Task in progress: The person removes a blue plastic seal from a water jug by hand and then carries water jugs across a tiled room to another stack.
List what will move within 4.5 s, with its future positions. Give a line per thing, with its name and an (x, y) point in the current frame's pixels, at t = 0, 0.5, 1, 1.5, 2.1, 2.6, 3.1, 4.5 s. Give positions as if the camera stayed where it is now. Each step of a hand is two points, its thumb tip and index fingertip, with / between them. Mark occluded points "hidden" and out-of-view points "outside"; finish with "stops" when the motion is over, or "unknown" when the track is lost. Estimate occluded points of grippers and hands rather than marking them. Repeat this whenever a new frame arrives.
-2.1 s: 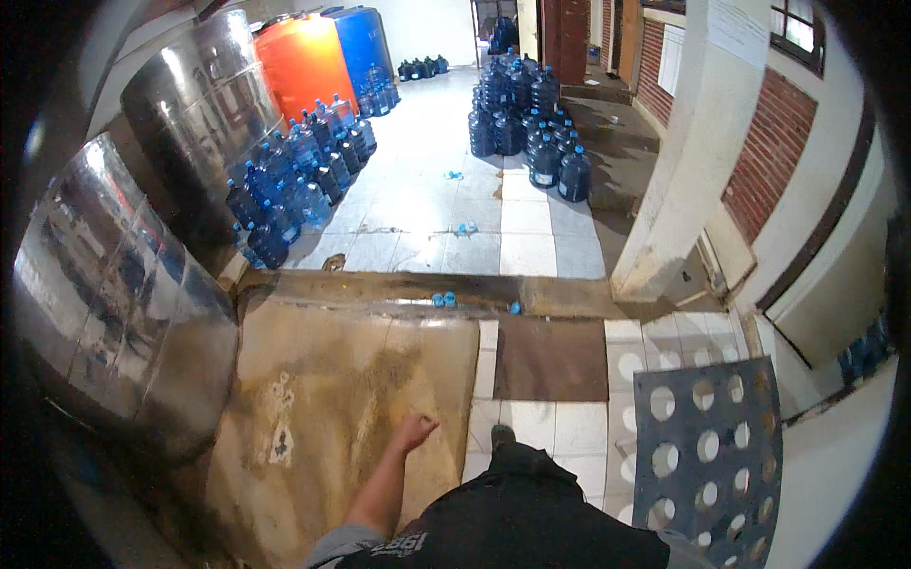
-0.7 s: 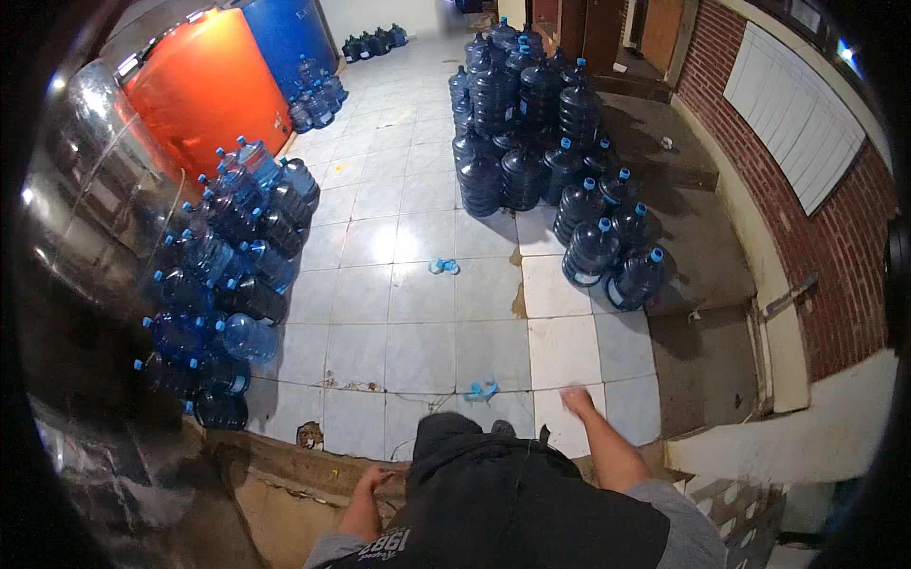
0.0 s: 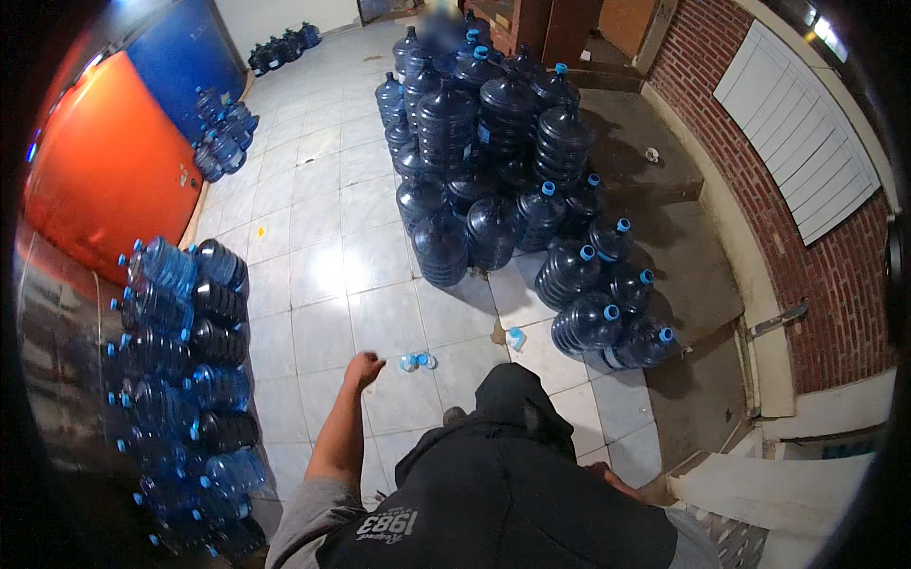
uncapped blue water jug: (440, 248) (440, 248) (439, 253) (432, 298) (420, 281) (441, 237) (562, 319) outside
uncapped blue water jug: (491, 233) (491, 233) (494, 235) (495, 276) (511, 269) (562, 329) (525, 514) outside
left hand: (384, 363)/(374, 367) (417, 252)/(408, 258) (446, 245)/(428, 250) (430, 323)/(420, 335) (411, 288)/(401, 302) (432, 227)/(421, 219) (563, 317)/(579, 293) unknown
right hand: (587, 469)/(585, 472) (539, 279)/(540, 280) (494, 226)/(506, 228) (500, 306)/(508, 309) (526, 292)/(536, 294) (561, 346)/(583, 356) (518, 537)/(511, 552) unknown

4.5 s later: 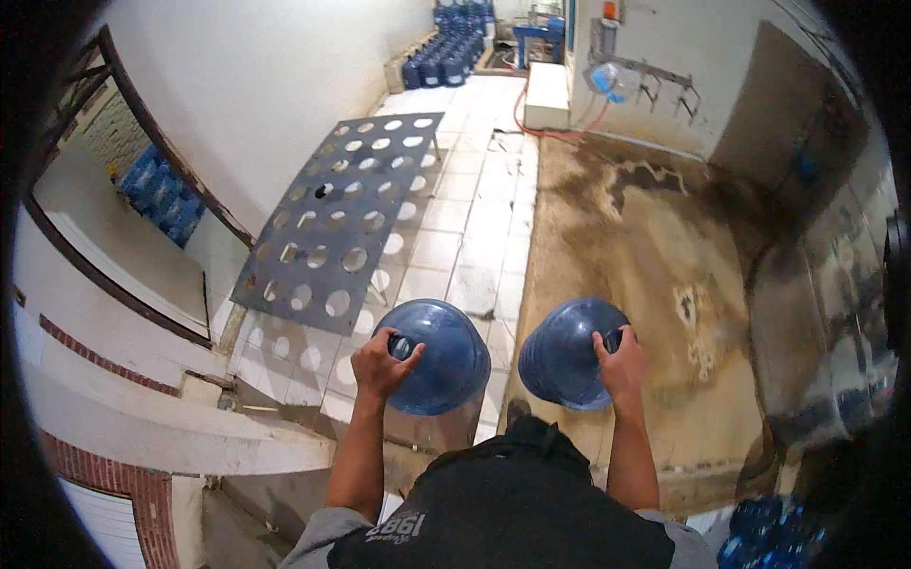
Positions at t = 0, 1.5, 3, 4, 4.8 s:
uncapped blue water jug: (431, 356) (441, 55) (397, 42) (389, 67) (394, 56)
uncapped blue water jug: (574, 353) (488, 59) (425, 38) (408, 64) (411, 56)
left hand: (422, 347)/(395, 337) (436, 56)/(426, 59) (396, 45)/(389, 49) (391, 73)/(386, 75) (401, 59)/(397, 62)
right hand: (597, 337)/(623, 332) (501, 55)/(511, 54) (431, 40)/(437, 39) (412, 70)/(417, 70) (419, 61)/(425, 65)

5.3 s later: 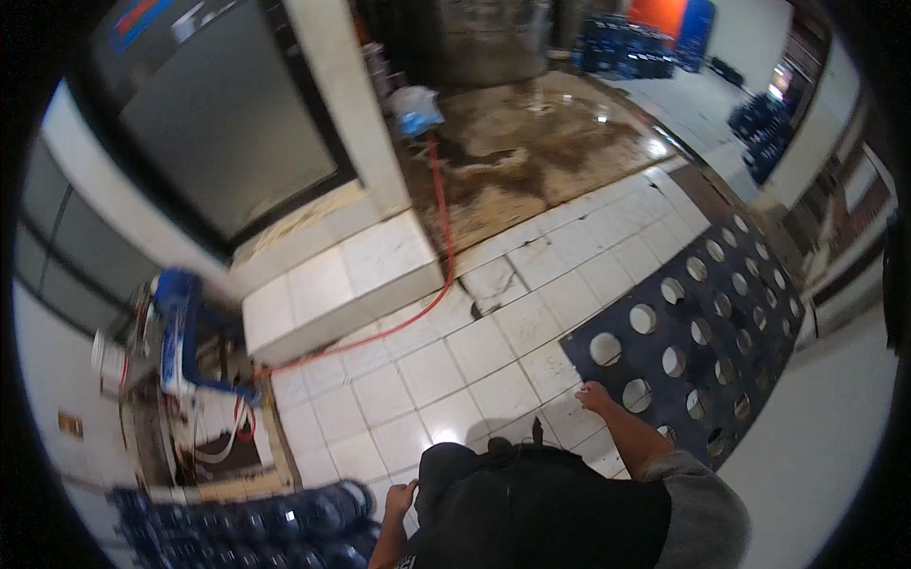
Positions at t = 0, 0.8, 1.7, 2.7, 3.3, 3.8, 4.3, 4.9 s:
left hand: (414, 483)/(408, 498) (492, 204)/(477, 209) (559, 148)/(548, 149) (623, 107)/(618, 109) (682, 91)/(677, 93) (669, 89)/(665, 86) (708, 90)/(703, 89) (741, 95)/(737, 93)
right hand: (567, 398)/(573, 393) (571, 360)/(569, 369) (664, 196)/(667, 201) (711, 129)/(711, 131) (708, 142)/(706, 143) (727, 105)/(728, 108) (729, 117)/(728, 119) (764, 119)/(764, 121)

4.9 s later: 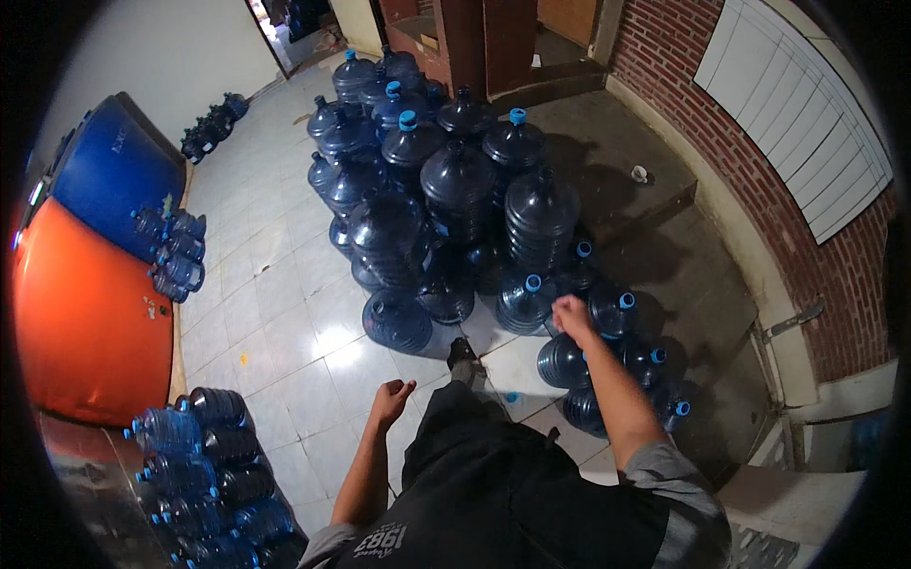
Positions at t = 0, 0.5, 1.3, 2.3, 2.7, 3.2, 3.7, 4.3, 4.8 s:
uncapped blue water jug: (541, 218) (541, 216) (545, 241) (620, 274) (603, 254) (578, 266) (504, 219) stops
uncapped blue water jug: (390, 239) (390, 239) (390, 239) (390, 239) (390, 239) (390, 239) (390, 247) (359, 247) (379, 273)
uncapped blue water jug: (458, 191) (458, 191) (458, 191) (458, 191) (458, 191) (458, 191) (465, 196) (479, 184) (548, 303)
left hand: (414, 382)/(402, 400) (469, 258)/(456, 273) (493, 254)/(480, 268) (528, 254)/(515, 263) (479, 269)/(464, 284) (415, 275)/(406, 293) (390, 220)/(372, 204) (308, 227)/(292, 233) (349, 260)/(336, 240)
right hand: (551, 305)/(555, 304) (544, 184)/(562, 194) (551, 289)/(572, 276) (636, 299)/(655, 296) (602, 276)/(622, 265) (608, 302)/(633, 280) (459, 169)/(476, 148) (482, 144)/(500, 134) (596, 309)/(617, 315)

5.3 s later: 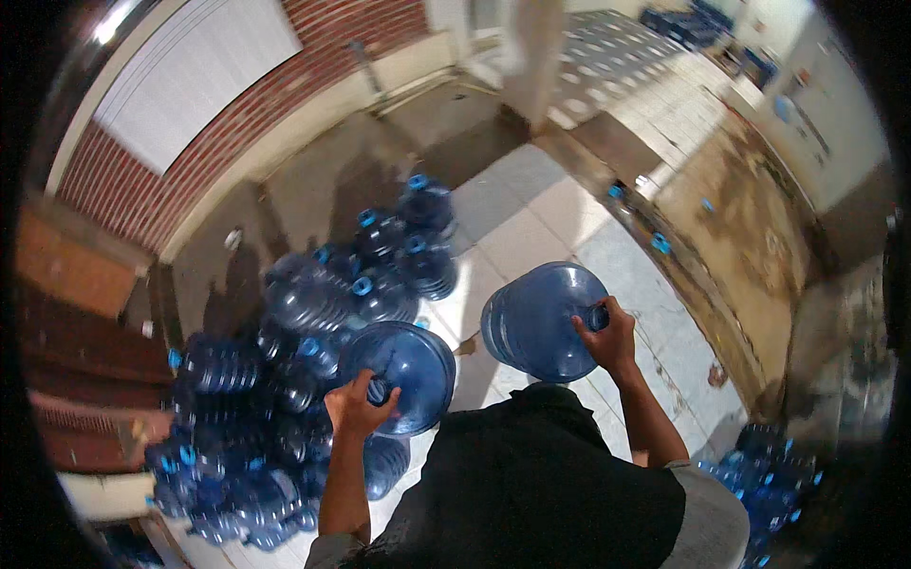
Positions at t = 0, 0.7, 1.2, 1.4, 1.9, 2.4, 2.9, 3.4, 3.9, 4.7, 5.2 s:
uncapped blue water jug: (397, 377) (663, 173) (701, 113) (708, 98) (711, 55) (710, 40) (710, 24) (703, 15) (697, 9) (682, 20) (682, 25)
uncapped blue water jug: (544, 321) (727, 236) (759, 167) (752, 149) (745, 96) (745, 77) (734, 54) (729, 39) (716, 30) (696, 31) (695, 34)
left hand: (397, 391)/(373, 377) (667, 168)/(659, 148) (705, 105)/(695, 94) (709, 91)/(701, 81) (711, 52)/(702, 46) (710, 39)/(703, 34) (708, 23)/(702, 19) (702, 16)/(697, 12) (693, 10)/(689, 6) (680, 23)/(679, 22) (679, 28)/(679, 27)
right hand: (577, 320)/(597, 308) (746, 234)/(757, 235) (773, 168)/(781, 175) (766, 151)/(773, 156) (752, 97)/(758, 100) (750, 79)/(756, 81) (739, 57)/(744, 58) (735, 43)/(739, 44) (720, 34)/(723, 35) (698, 37)/(700, 38) (695, 40)/(696, 40)

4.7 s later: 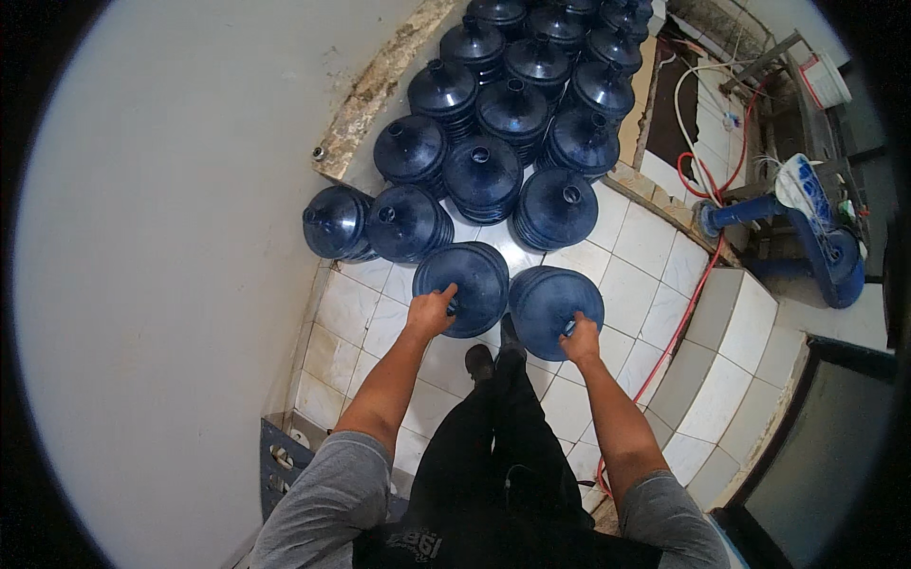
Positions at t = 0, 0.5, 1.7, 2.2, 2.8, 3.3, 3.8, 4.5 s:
uncapped blue water jug: (461, 287) (481, 249) (494, 366) hidden hidden hidden hidden hidden
uncapped blue water jug: (555, 312) (555, 273) (571, 380) hidden hidden hidden hidden hidden
left hand: (451, 319)/(451, 288) (468, 281)/(468, 256) (493, 441)/(485, 426) (568, 547)/(578, 530) outside outside outside outside
right hand: (564, 339)/(577, 318) (554, 312)/(561, 291) (495, 536)/(493, 534) (434, 563)/(431, 559) outside outside outside outside

